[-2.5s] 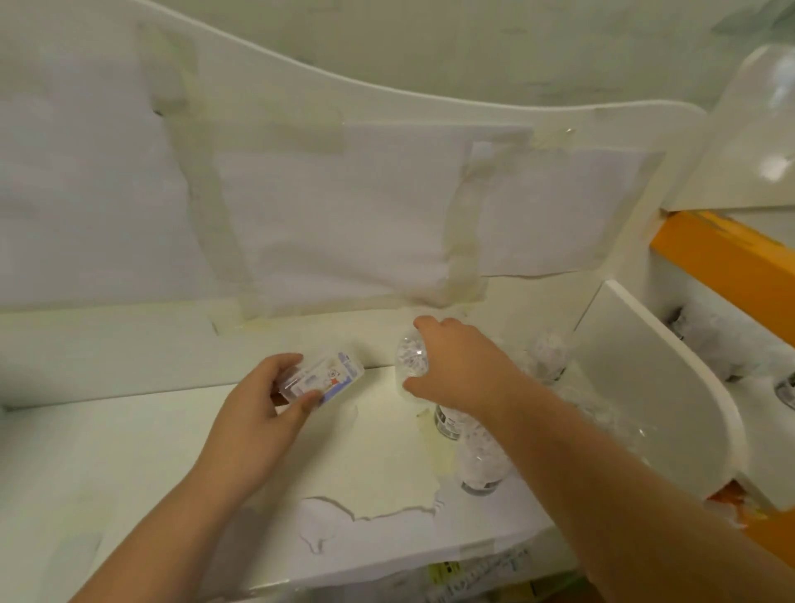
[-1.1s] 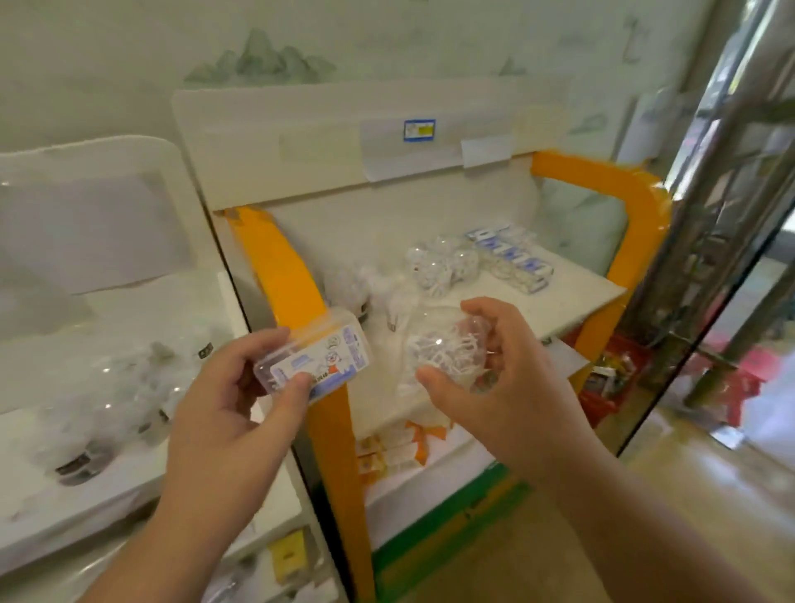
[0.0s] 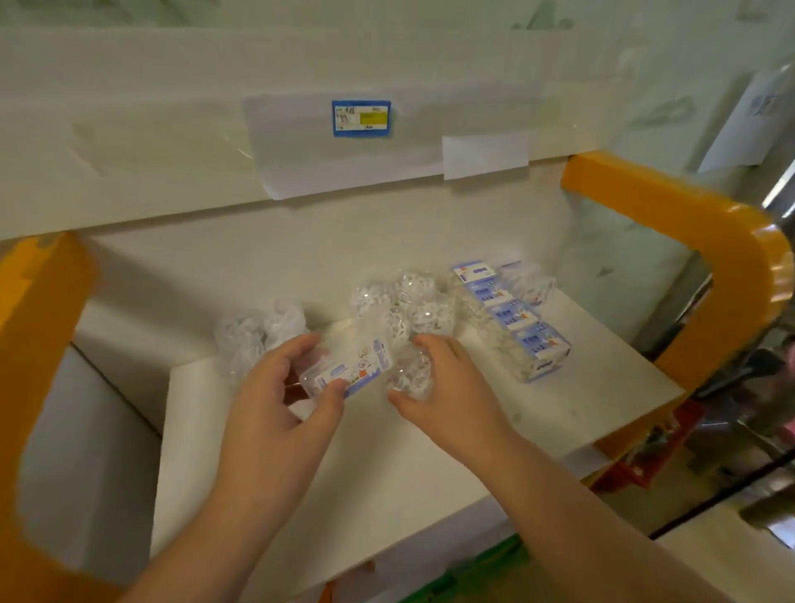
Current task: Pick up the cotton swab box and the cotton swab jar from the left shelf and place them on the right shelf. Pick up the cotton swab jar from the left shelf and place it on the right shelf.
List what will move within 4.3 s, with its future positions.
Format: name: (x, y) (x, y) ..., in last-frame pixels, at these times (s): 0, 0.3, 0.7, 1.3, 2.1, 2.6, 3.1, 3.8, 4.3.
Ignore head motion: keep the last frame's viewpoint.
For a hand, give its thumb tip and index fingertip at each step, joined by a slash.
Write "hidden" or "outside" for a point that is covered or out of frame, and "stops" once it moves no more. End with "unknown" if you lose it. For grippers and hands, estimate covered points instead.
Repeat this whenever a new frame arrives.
flat clear cotton swab box: (345, 363) (429, 302) (560, 275) (547, 294) stops
left hand: (344, 382)/(321, 337) (431, 315)/(414, 284) (562, 274)/(546, 252) (548, 300)/(534, 284) (456, 345)/(445, 319) (140, 577)/(95, 525) unknown
right hand: (389, 392)/(411, 333) (492, 359)/(507, 310) (625, 332)/(634, 292) (624, 340)/(625, 300) (538, 311)/(534, 277) (364, 439)/(356, 372) outside outside outside

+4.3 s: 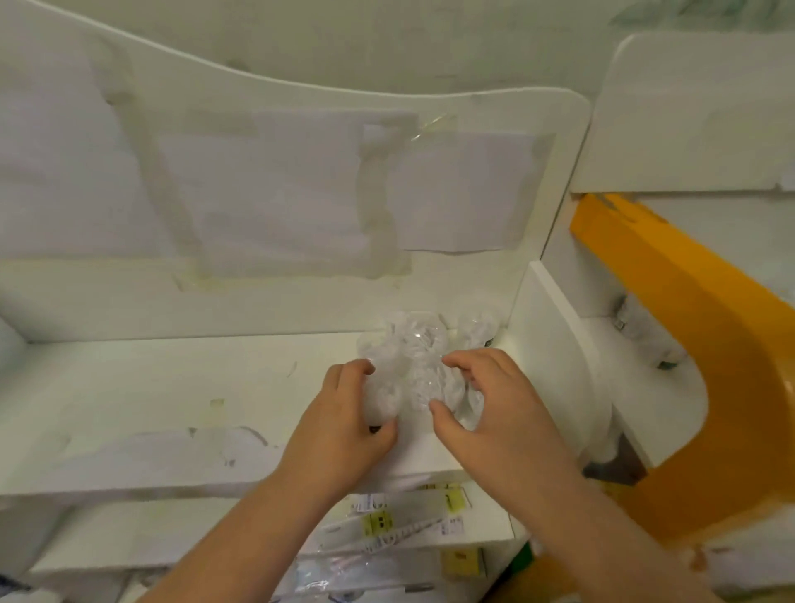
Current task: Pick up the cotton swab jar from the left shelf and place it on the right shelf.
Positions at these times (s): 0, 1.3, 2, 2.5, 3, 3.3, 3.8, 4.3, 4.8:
cotton swab jar with black label: (380, 392) (355, 352) outside outside (733, 375) (721, 367) (722, 379) stops
cotton swab jar with black label: (435, 388) (467, 369) outside outside (733, 409) (729, 413) (722, 395) stops
left hand: (399, 417)/(371, 364) (371, 368)/(355, 295) outside outside (751, 393)/(754, 349) (740, 387)/(741, 340) (788, 413)/(783, 352) outside outside
right hand: (429, 402)/(434, 357) (443, 381)/(474, 297) outside outside outside outside outside outside outside

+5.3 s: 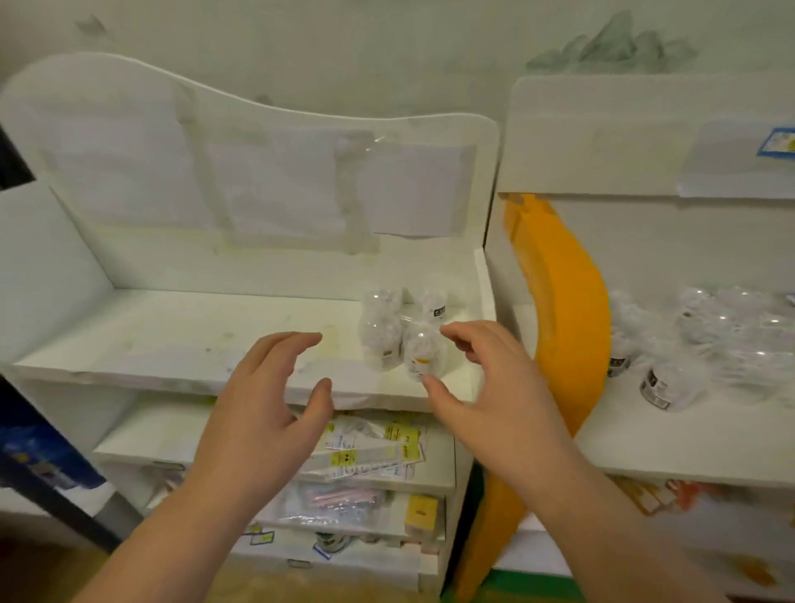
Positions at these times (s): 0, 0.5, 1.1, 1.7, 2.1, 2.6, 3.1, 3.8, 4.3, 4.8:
clear round cotton swab jar: (383, 305) (383, 305) (383, 305) (387, 309) (352, 296) (370, 318) (695, 462) (794, 405) (759, 406) (790, 398)
clear round cotton swab jar: (381, 338) (381, 338) (363, 313) (375, 310) (373, 312) (435, 361) outside outside outside outside
left hand: (329, 383)/(324, 334) (329, 328)/(328, 291) (318, 294)/(324, 267) (379, 317)/(383, 282) (346, 305)/(345, 262) (373, 342)/(364, 278) (794, 535)/(775, 420) outside outside outside
right hand: (424, 378)/(435, 324) (377, 335)/(387, 295) (345, 322)/(354, 280) (354, 317)/(385, 272) (353, 318)/(392, 277) (420, 377)/(461, 315) outside outside outside outside

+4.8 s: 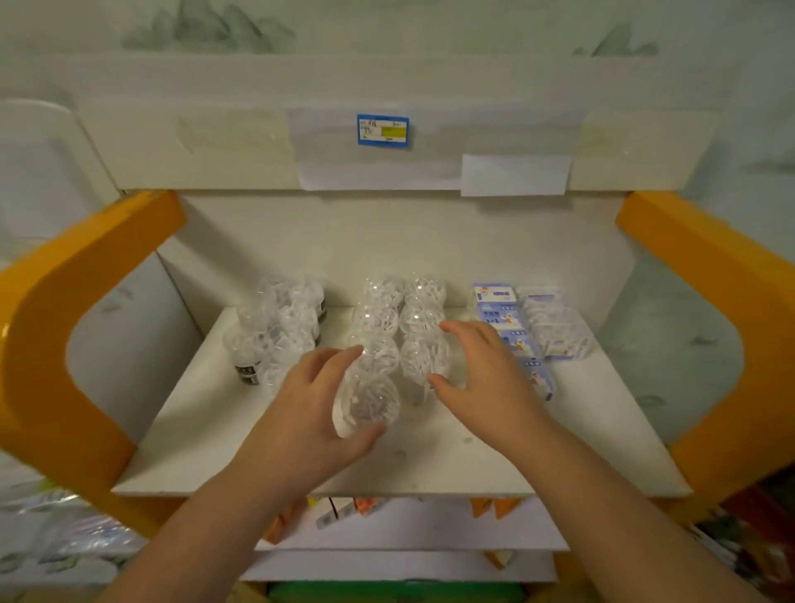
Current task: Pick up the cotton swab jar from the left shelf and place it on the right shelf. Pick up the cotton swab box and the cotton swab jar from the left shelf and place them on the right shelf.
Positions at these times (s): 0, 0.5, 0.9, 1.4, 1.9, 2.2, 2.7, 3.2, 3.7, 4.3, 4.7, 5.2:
cotton swab jar with yellow label: (64, 361) (64, 361) (64, 361) (64, 361) (64, 361) (57, 360) (59, 360) (28, 359) outside outside outside (435, 514)
flat clear cotton swab box: (59, 310) (59, 310) (59, 310) (59, 310) (59, 310) (59, 310) (56, 308) (114, 319) (6, 315) outside (97, 474) (325, 413)
left hand: (384, 427)/(364, 344) (229, 413)/(203, 345) outside outside outside outside outside (45, 322)/(64, 302) outside outside outside (283, 445)/(281, 406)
right hand: (430, 372)/(439, 321) (348, 375)/(349, 334) (46, 450)/(53, 392) outside outside outside/(5, 317) outside/(11, 310) outside outside outside outside/(104, 591) (375, 542)/(460, 473)

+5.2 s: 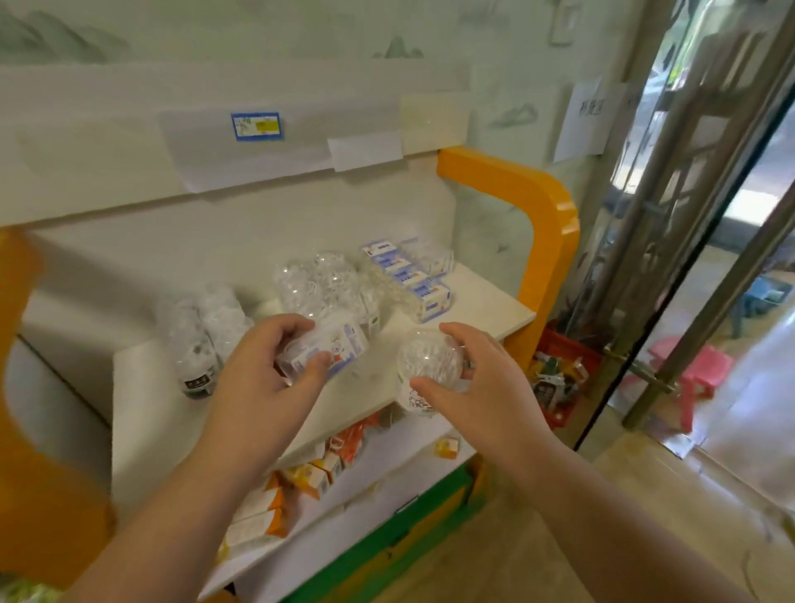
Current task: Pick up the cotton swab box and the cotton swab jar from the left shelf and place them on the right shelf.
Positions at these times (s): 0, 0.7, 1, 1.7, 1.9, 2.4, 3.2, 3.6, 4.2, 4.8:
cotton swab jar with yellow label: (429, 369) (383, 331) stops
flat clear cotton swab box: (323, 348) (335, 267) (396, 249) (440, 277) (442, 274) hidden hidden hidden hidden hidden
left hand: (327, 352)/(316, 324) (343, 263)/(335, 237) (407, 250)/(402, 231) (448, 270)/(437, 257) (451, 267)/(436, 251) (413, 248)/(396, 232) outside unknown
right hand: (414, 380)/(441, 317) (376, 341)/(383, 295) (451, 284)/(450, 254) (494, 284)/(492, 255) (495, 281)/(491, 252) (453, 271)/(451, 241) (155, 433)/(139, 369) outside outside outside

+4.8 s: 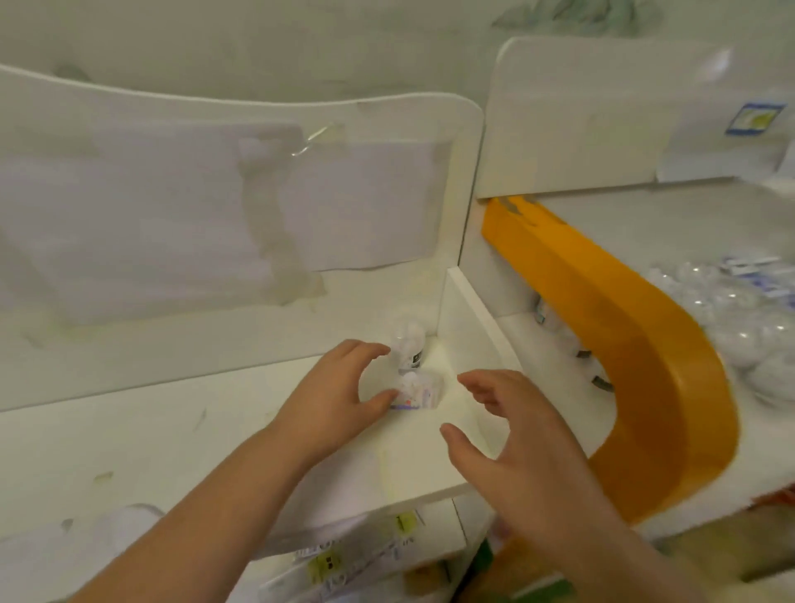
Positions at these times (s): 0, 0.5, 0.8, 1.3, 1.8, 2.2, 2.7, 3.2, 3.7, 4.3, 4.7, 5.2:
flat clear cotton swab box: (415, 392) (339, 379) (234, 365) (200, 369) (358, 398) outside outside outside outside outside outside outside
cotton swab jar with black label: (409, 344) (409, 344) (408, 343) (377, 348) (465, 428) outside (790, 455) (648, 415) stops
left hand: (393, 394)/(388, 351) (326, 393)/(331, 355) (232, 383)/(227, 344) (198, 385)/(194, 344) (355, 412)/(347, 363) (747, 574)/outside outside outside outside outside outside outside
right hand: (441, 429)/(453, 377) (415, 407)/(430, 361) (383, 360)/(409, 318) (351, 356)/(365, 318) (463, 463)/(490, 389) outside outside (673, 421)/(668, 350) outside/(787, 368) outside outside outside

